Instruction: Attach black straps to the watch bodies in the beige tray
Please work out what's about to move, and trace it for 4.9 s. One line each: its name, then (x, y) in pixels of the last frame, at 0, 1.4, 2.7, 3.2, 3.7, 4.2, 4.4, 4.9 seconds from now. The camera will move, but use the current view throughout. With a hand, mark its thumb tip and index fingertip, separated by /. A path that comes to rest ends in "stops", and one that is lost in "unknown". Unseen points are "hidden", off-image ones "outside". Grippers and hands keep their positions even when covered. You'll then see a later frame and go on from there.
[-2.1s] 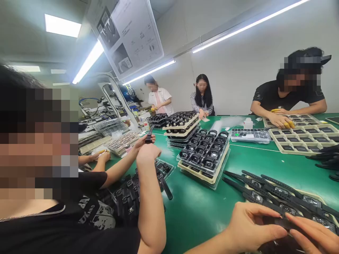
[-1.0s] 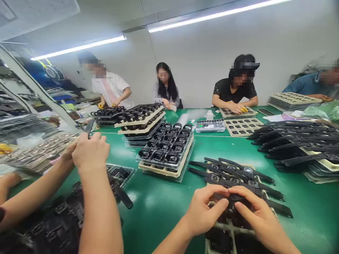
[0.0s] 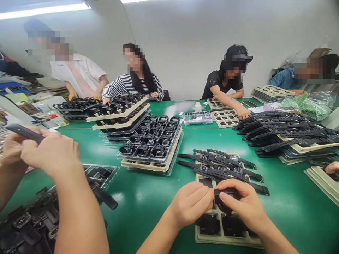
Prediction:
black smartwatch with strap: (225, 198) (208, 182) stops
black smartwatch with strap: (220, 171) (225, 168) (206, 188) (225, 181) (224, 184) (214, 193) (215, 194) (216, 195)
left hand: (210, 197)/(217, 195) (200, 175)/(205, 175) (201, 171)/(201, 166) (221, 195)/(222, 177) (222, 194)/(223, 185) (207, 177)/(213, 175) (209, 178)/(215, 176) (220, 182)/(223, 180)
right hand: (220, 193)/(216, 190) (239, 169)/(237, 171) unknown

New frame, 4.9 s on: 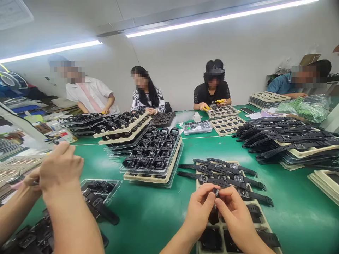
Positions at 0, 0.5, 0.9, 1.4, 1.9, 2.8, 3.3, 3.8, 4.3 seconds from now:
black smartwatch with strap: (215, 206) (221, 230) (227, 233) (228, 235) (225, 199) (216, 202) (217, 200) (222, 208) (225, 203)
left hand: (216, 192)/(221, 189) (222, 194)/(222, 212) (229, 201)/(235, 220) (228, 203)/(238, 225) (220, 204)/(223, 190) (213, 192)/(216, 194) (217, 194)/(213, 190) (229, 214)/(225, 197) (226, 212)/(226, 195)
right hand: (215, 199)/(215, 199) (219, 196)/(219, 204) (234, 173)/(234, 180) (235, 172)/(235, 179) (223, 188)/(219, 193) (220, 205)/(211, 188) (225, 200)/(219, 190) (227, 199)/(216, 189) (233, 196)/(224, 182)

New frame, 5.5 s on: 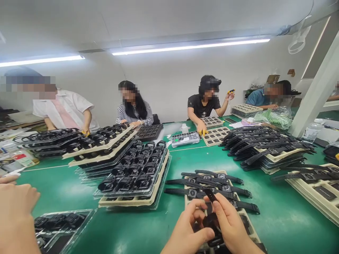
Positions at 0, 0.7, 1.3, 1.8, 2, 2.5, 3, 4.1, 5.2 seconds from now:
black smartwatch with strap: (212, 224) (212, 220) (213, 221) (215, 224) (212, 222) (208, 220) (211, 219) (208, 220) (206, 220)
left hand: (216, 233)/(208, 218) (214, 228)/(212, 213) (214, 223)/(213, 212) (216, 227)/(212, 215) (213, 226)/(212, 214) (209, 225)/(206, 211) (209, 219)/(207, 208) (209, 228)/(209, 212) (209, 223)/(208, 213)
right hand: (213, 203)/(203, 199) (216, 205)/(206, 201) (217, 208)/(207, 193) (225, 210)/(217, 216) (220, 211)/(212, 216) (213, 215)/(205, 215) (217, 208)/(208, 207) (215, 216)/(209, 216) (211, 218)/(205, 216)

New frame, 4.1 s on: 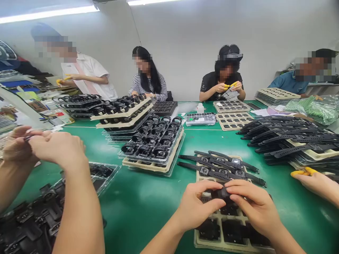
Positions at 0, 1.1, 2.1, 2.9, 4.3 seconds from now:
black smartwatch with strap: (224, 197) (221, 197) (230, 205) (233, 205) (223, 185)
left hand: (224, 204)/(225, 190) (223, 200)/(223, 191) (220, 198)/(227, 194) (222, 213)/(226, 208) (209, 189)/(216, 193)
right hand: (231, 195)/(226, 194) (227, 196)/(222, 193) (226, 199)/(224, 195) (223, 212)/(219, 202) (228, 186)/(217, 180)

